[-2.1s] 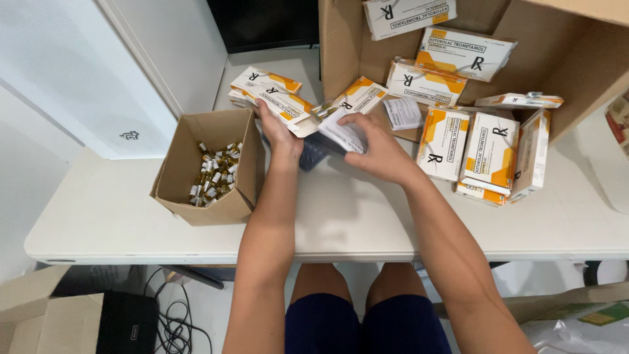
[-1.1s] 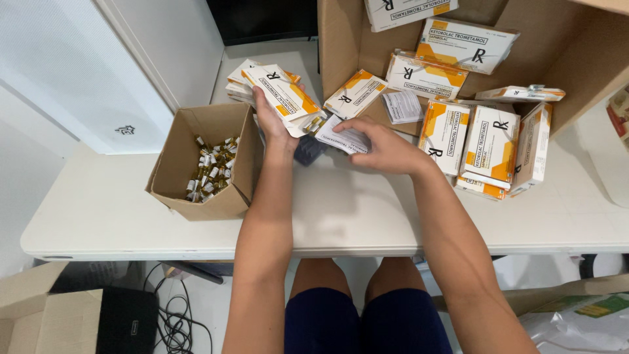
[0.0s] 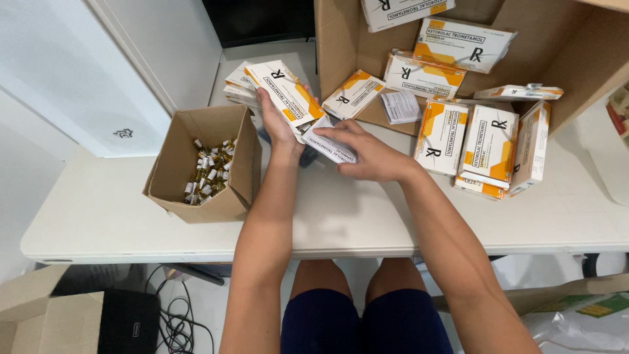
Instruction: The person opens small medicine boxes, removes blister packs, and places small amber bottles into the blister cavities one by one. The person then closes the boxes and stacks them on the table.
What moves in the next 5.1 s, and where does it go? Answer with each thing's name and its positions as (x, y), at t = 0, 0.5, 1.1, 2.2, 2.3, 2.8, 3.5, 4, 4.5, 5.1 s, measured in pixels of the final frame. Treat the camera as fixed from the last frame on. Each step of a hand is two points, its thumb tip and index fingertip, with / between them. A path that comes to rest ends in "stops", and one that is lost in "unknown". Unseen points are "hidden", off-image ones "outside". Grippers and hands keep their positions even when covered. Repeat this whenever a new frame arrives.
white and orange medicine box: (285, 93) (288, 93) (294, 93) (290, 98) (289, 98) (289, 96) (292, 102) (293, 100) (300, 100) (314, 87)
left hand: (256, 92)/(290, 78) (258, 90)/(291, 75) (265, 85)/(300, 75) (266, 92)/(277, 79) (266, 92)/(275, 79) (266, 93)/(269, 80) (272, 100)/(276, 88) (269, 94)/(271, 81) (277, 89)/(271, 70) (309, 122)/(308, 68)
right hand: (343, 171)/(315, 131) (347, 174)/(317, 129) (356, 176)/(318, 139) (335, 154)/(314, 129) (332, 154)/(311, 128) (332, 152)/(314, 130) (330, 151)/(322, 128) (328, 160)/(313, 133) (328, 168)/(308, 139) (338, 151)/(322, 119)

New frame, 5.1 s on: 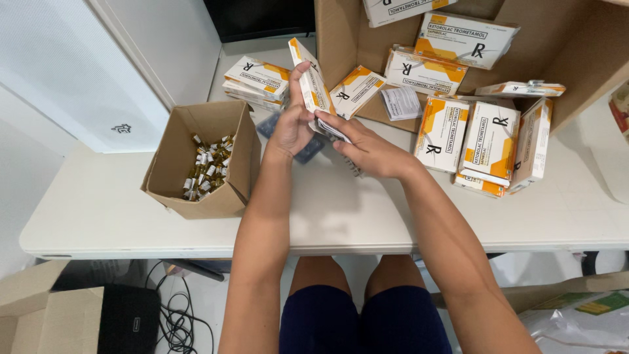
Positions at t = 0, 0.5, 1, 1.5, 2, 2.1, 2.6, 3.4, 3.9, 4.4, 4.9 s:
white and orange medicine box: (312, 81) (307, 80) (313, 80) (289, 82) (305, 80) (300, 80) (308, 82) (350, 108) (354, 104) (355, 102) (361, 100)
filled blister pack with folded leaflet: (332, 131) (331, 122) (330, 123) (308, 119) (319, 115) (314, 112) (321, 106) hidden hidden hidden hidden
left hand: (307, 117)/(306, 61) (308, 99)/(305, 69) (315, 112)/(308, 81) (277, 99)/(275, 77) (299, 102)/(293, 74) (292, 100)/(288, 74) (302, 104)/(293, 78) (367, 138)/(346, 72) (370, 130)/(345, 75) (372, 129)/(356, 93) (376, 130)/(359, 103)
right hand: (336, 146)/(320, 113) (331, 137)/(326, 111) (328, 132)/(333, 113) (316, 165)/(311, 117) (325, 136)/(326, 113) (329, 134)/(329, 118) (332, 133)/(331, 106) (382, 101)/(373, 102) (371, 100)/(374, 88) (374, 100)/(377, 88) (379, 99)/(390, 89)

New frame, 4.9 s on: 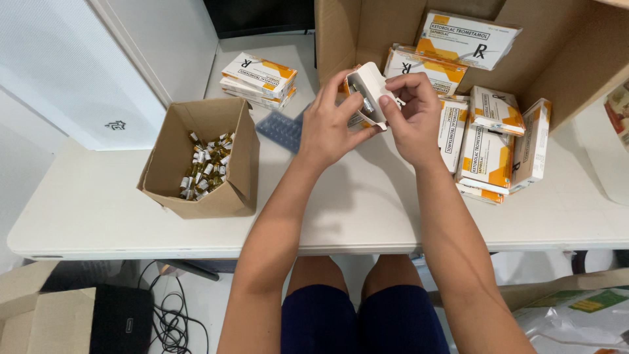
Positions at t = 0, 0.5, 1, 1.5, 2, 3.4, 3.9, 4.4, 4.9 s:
white and orange medicine box: (364, 98) (362, 98) (354, 103) (360, 107) (355, 129) (352, 139) (353, 141) (355, 139) (356, 135)
left hand: (378, 130)/(361, 102) (378, 126)/(349, 62) (374, 123)/(344, 64) (381, 131)/(352, 74) (363, 110)/(363, 91) (363, 120)/(358, 108) (374, 145)/(361, 111) (375, 141)/(364, 116) (375, 149)/(360, 93)
right hand: (382, 98)/(393, 88) (384, 119)/(394, 79) (372, 117)/(381, 83) (378, 104)/(374, 87) (376, 103)/(374, 93) (375, 104)/(371, 94) (376, 103)/(369, 97) (379, 114)/(369, 101) (378, 118)/(371, 106)

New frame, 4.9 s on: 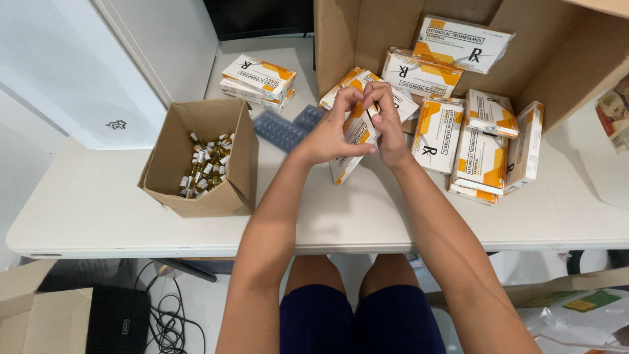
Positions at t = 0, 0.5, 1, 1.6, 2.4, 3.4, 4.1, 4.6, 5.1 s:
white and orange medicine box: (355, 137) (359, 129) (360, 117) (363, 117) (359, 118) (361, 114) (281, 67) (253, 68) (254, 68)
stack of bluish blister trays: (281, 132) (281, 132) (281, 132) (281, 132) (281, 132) (281, 132) (281, 132) (281, 132) (299, 124)
left hand: (374, 150)/(359, 96) (379, 139)/(352, 82) (377, 136)/(347, 81) (377, 139)/(349, 85) (376, 135)/(347, 85) (375, 137)/(354, 84) (326, 129)/(292, 108) (316, 123)/(294, 102) (295, 107)/(268, 84)
right hand: (376, 119)/(370, 108) (381, 112)/(364, 102) (376, 114)/(362, 93) (386, 115)/(373, 94) (375, 114)/(364, 85) (368, 112)/(369, 90) (313, 74)/(312, 59) (271, 73)/(280, 54) (304, 143)/(293, 109)

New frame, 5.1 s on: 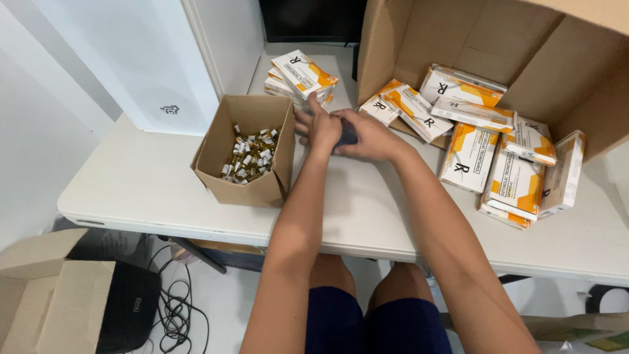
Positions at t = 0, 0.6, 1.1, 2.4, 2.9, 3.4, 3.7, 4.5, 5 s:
clear plastic blister tray: (324, 128) (349, 119) (353, 116) (372, 104) (380, 106) (365, 98) stops
stack of bluish blister trays: (339, 133) (352, 127) (356, 126) (346, 149) stops
left hand: (334, 117)/(312, 93) (341, 96)/(333, 102) (345, 93)/(344, 96) (369, 101)/(366, 86) (355, 94)/(374, 87) (342, 87)/(360, 81) (343, 84)/(363, 81) (336, 84)/(356, 80) (336, 85)/(355, 82)
right hand: (341, 151)/(335, 118) (359, 132)/(357, 128) (365, 117)/(366, 117) (381, 91)/(376, 84) (411, 84)/(415, 84) (253, 148)/(245, 135) (249, 170)/(236, 161) (260, 178)/(256, 175) (256, 162)/(253, 159)

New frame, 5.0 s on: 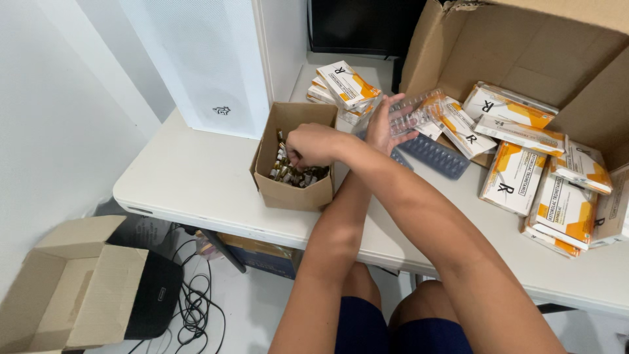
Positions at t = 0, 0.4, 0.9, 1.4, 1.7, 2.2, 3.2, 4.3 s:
clear plastic blister tray: (415, 114) (414, 114) (426, 113) (422, 145) (421, 140) (422, 139) (428, 120) (418, 127)
small amber ampoule: (294, 162) (302, 150) (353, 107) (414, 138) (417, 124) (418, 133) (402, 111) (399, 117)
left hand: (384, 98)/(402, 97) (384, 98)/(400, 98) (386, 102)/(400, 98) (412, 122)/(424, 120) (414, 136)/(428, 116) (414, 135)/(427, 121) (408, 114)/(407, 102) (405, 117)/(406, 110)
right hand: (302, 167)/(299, 163) (306, 154)/(305, 149) (369, 113)/(368, 104) (435, 138)/(427, 130) (430, 139)/(425, 129) (433, 138)/(427, 127) (361, 145)/(355, 136) (420, 120)/(419, 112)

